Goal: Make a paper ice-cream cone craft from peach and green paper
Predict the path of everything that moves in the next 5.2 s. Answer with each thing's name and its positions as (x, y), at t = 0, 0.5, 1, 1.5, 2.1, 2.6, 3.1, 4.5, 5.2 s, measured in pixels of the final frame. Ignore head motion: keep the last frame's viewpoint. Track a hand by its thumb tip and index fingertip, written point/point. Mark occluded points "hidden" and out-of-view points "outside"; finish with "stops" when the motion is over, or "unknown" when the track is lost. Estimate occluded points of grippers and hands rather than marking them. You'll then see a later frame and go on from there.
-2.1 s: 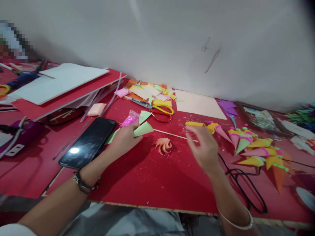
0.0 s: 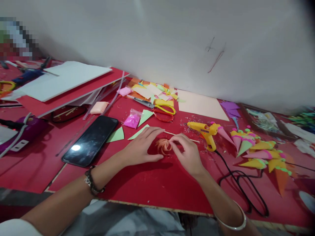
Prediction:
peach paper swirl: (164, 146) (165, 147) (166, 147) (167, 147) (166, 146) (163, 152) (161, 155) (161, 154) (164, 156)
left hand: (162, 156)/(165, 132) (165, 156)/(168, 137) (167, 158)/(169, 138) (166, 158)/(169, 138) (163, 157)/(168, 136) (167, 163)/(169, 131) (166, 164)/(172, 142) (162, 162)/(170, 135) (164, 164)/(172, 137)
right hand: (173, 142)/(169, 143) (171, 143)/(168, 143) (172, 142)/(169, 142) (172, 142)/(170, 143) (165, 150)/(163, 141) (167, 150)/(161, 147) (166, 159)/(160, 149) (157, 160)/(156, 149) (158, 160)/(157, 150)

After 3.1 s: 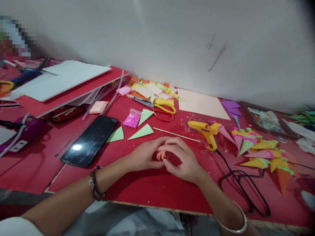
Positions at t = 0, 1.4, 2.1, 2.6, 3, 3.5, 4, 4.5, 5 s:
peach paper swirl: (161, 155) (162, 154) (164, 155) (164, 157) (165, 158) (168, 150) (170, 147) stops
left hand: (166, 164)/(172, 141) (162, 162)/(170, 135) (164, 164)/(172, 136) (163, 168)/(171, 137) (166, 166)/(171, 138) (166, 156)/(169, 138) (165, 152)/(167, 143) (166, 151)/(167, 143) (160, 145)/(160, 131)
right hand: (166, 159)/(159, 149) (157, 161)/(156, 149) (158, 160)/(157, 150) (158, 161)/(157, 153) (160, 160)/(159, 155) (165, 153)/(164, 147) (169, 147)/(169, 143) (168, 147)/(166, 141) (172, 144)/(171, 142)

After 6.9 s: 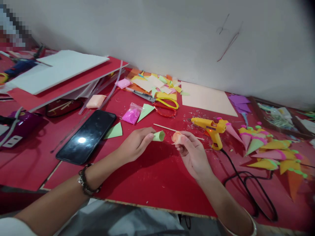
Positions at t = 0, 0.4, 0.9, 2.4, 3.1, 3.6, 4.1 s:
light green paper cone: (157, 136) (161, 141) (160, 142) (162, 147) (161, 155) (159, 158) (162, 160)
peach paper swirl: (177, 138) (175, 141) (172, 144) (172, 147) (173, 153) (172, 155) (174, 152)
left hand: (154, 133)/(155, 141) (159, 141)/(158, 144) (160, 143)/(158, 146) (164, 148)/(163, 148) (170, 163)/(174, 156) (168, 176)/(169, 168) (168, 174)/(162, 171)
right hand: (182, 137)/(181, 135) (177, 141)/(178, 135) (172, 145)/(173, 140) (170, 156)/(169, 132) (165, 175)/(185, 126) (168, 169)/(159, 145) (168, 168)/(165, 151)

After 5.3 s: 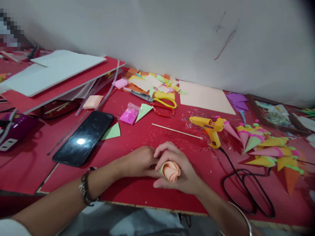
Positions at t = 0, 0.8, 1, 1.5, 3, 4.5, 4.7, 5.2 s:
light green paper cone: (162, 170) (166, 164) (171, 161) (169, 156) (168, 134) (158, 147) stops
peach paper swirl: (171, 171) (175, 167) (183, 161) (183, 153) (186, 127) (166, 142) stops
left hand: (165, 175)/(156, 172) (166, 168)/(162, 167) (166, 169)/(163, 166) (165, 164)/(158, 162) (152, 137)/(146, 151) (161, 158)/(160, 156) stops
right hand: (153, 188)/(158, 172) (159, 178)/(159, 166) (165, 174)/(164, 166) (163, 166)/(161, 157) (161, 139)/(162, 130) (153, 154)/(151, 142) (153, 155)/(150, 142) (153, 154)/(151, 138)

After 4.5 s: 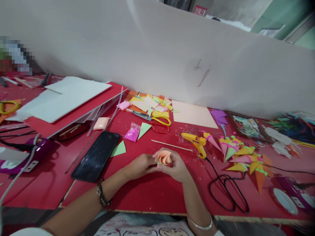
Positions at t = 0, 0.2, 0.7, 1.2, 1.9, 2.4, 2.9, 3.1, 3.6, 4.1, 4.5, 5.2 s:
light green paper cone: (159, 161) (158, 161) (159, 161) (161, 161) (167, 162) (167, 155) (169, 150) stops
peach paper swirl: (165, 157) (164, 158) (164, 157) (168, 154) (169, 149) (167, 143) (170, 144) (171, 144) (173, 145) stops
small plastic bag of pink clay: (132, 132) (132, 132) (132, 132) (132, 132) (132, 132) (133, 129) (154, 148) (154, 150) (155, 152) (157, 155) (158, 156) (152, 154)
left hand: (161, 169)/(160, 168) (161, 170)/(160, 169) (161, 169)/(161, 169) (161, 170)/(156, 174) (135, 134)/(129, 125) (134, 135)/(129, 124) (150, 153)/(157, 140) (154, 156)/(159, 143) (157, 156)/(159, 146) (155, 153)/(160, 144) (158, 153)/(161, 148) (146, 156)/(151, 147)
right hand: (156, 167)/(154, 158) (156, 167)/(154, 158) (156, 167)/(154, 155) (158, 162)/(158, 159) (162, 157)/(169, 145) (165, 156)/(175, 141) (166, 150)/(159, 146) (163, 151)/(156, 149) (156, 157)/(153, 156) (156, 159)/(153, 159) (158, 157)/(156, 161) (174, 148)/(170, 143)

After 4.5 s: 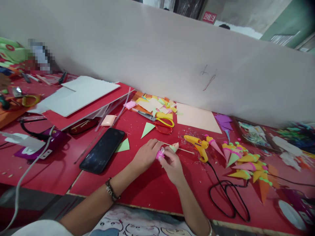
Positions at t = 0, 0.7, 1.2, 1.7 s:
small plastic bag of pink clay: (160, 155) (155, 153) (154, 155) (153, 159)
piece of pink clay: hidden (172, 146) (164, 158) (165, 159)
left hand: (160, 152)/(163, 148) (149, 154)/(154, 146) (148, 155)/(154, 147) (146, 158)/(152, 153)
right hand: (160, 156)/(158, 160) (176, 148)/(173, 144) (167, 151)/(163, 147) (160, 156)/(157, 161)

